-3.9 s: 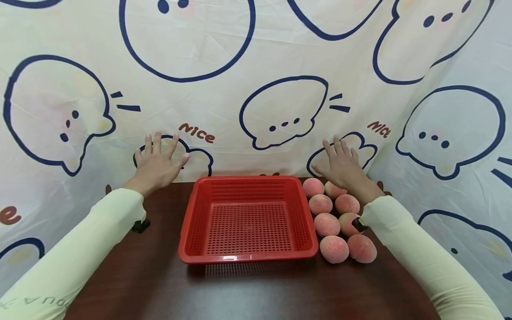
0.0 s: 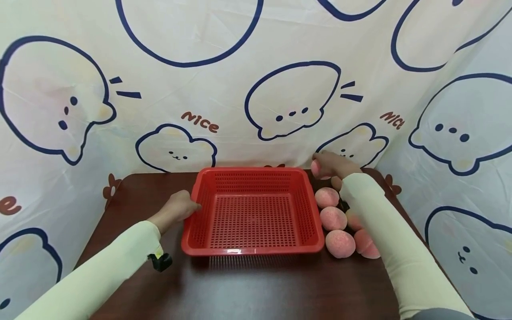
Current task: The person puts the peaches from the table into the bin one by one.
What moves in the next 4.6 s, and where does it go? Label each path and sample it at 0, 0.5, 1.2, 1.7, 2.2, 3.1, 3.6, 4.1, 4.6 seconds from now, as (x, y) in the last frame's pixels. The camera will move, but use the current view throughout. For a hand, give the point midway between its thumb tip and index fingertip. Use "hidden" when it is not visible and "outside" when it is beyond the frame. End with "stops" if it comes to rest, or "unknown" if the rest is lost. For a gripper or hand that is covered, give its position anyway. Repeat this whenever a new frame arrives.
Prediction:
pink peach: (321, 168) (319, 164) (313, 156) (303, 155) (292, 154) (273, 157) (265, 159) (256, 160) (247, 162)
right hand: (314, 175) (306, 166) (301, 156) (291, 156) (280, 156) (262, 160) (253, 162) (246, 163) (236, 164)

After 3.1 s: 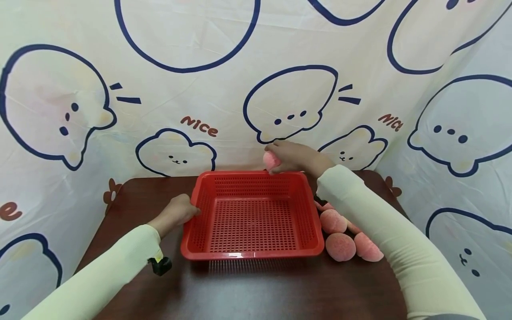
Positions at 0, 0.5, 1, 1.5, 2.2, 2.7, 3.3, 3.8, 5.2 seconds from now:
pink peach: (273, 160) (264, 162) (256, 163) (247, 165) (235, 171) (226, 174) (219, 182) (216, 189) (219, 199)
right hand: (262, 163) (253, 165) (245, 167) (236, 167) (224, 174) (216, 175) (209, 182) (205, 191) (209, 200)

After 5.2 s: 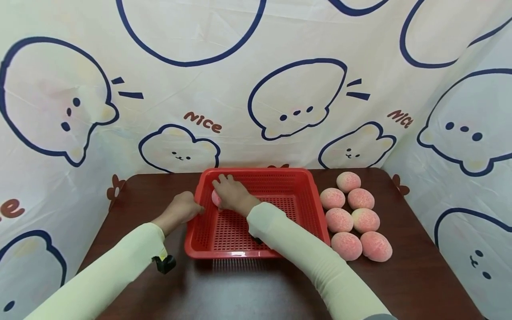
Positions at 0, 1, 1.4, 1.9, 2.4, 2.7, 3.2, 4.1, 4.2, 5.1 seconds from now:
right hand: (212, 197) (213, 196) (218, 185) (236, 176) (264, 167) (284, 166) (315, 175) (318, 198) (315, 199) (327, 192)

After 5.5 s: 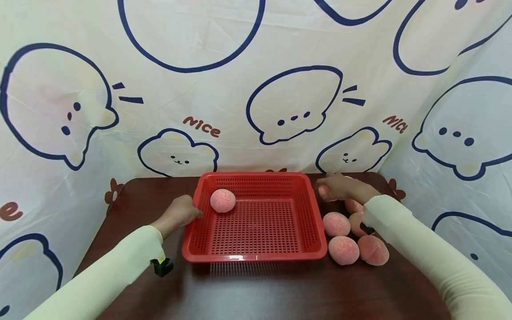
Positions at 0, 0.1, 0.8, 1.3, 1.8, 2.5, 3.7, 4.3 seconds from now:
pink peach: (328, 191) (327, 190) (322, 176) (314, 165) (297, 163) (286, 163) (264, 170) (254, 175)
right hand: (311, 197) (310, 197) (310, 179) (300, 168) (286, 165) (275, 165) (255, 173) (245, 178)

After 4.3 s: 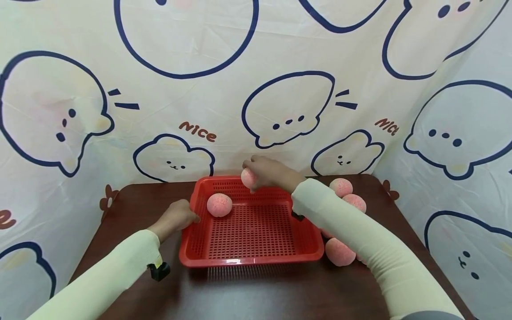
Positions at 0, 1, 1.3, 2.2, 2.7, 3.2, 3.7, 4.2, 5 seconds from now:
pink peach: (250, 178) (241, 191) (242, 195) (243, 202) stops
right hand: (242, 181) (232, 193) (233, 198) (232, 203) (232, 205) (232, 204) (235, 202) (235, 202) (247, 190)

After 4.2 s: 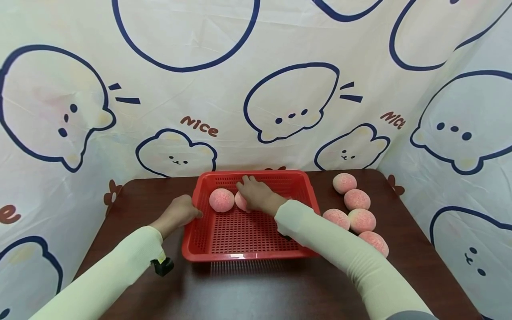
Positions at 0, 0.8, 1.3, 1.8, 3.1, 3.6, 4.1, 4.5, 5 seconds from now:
pink peach: (336, 221) (336, 221) (336, 221) (336, 221) hidden hidden (332, 211) (331, 193) (327, 178)
right hand: (237, 197) (249, 186) (281, 180) (309, 185) unknown

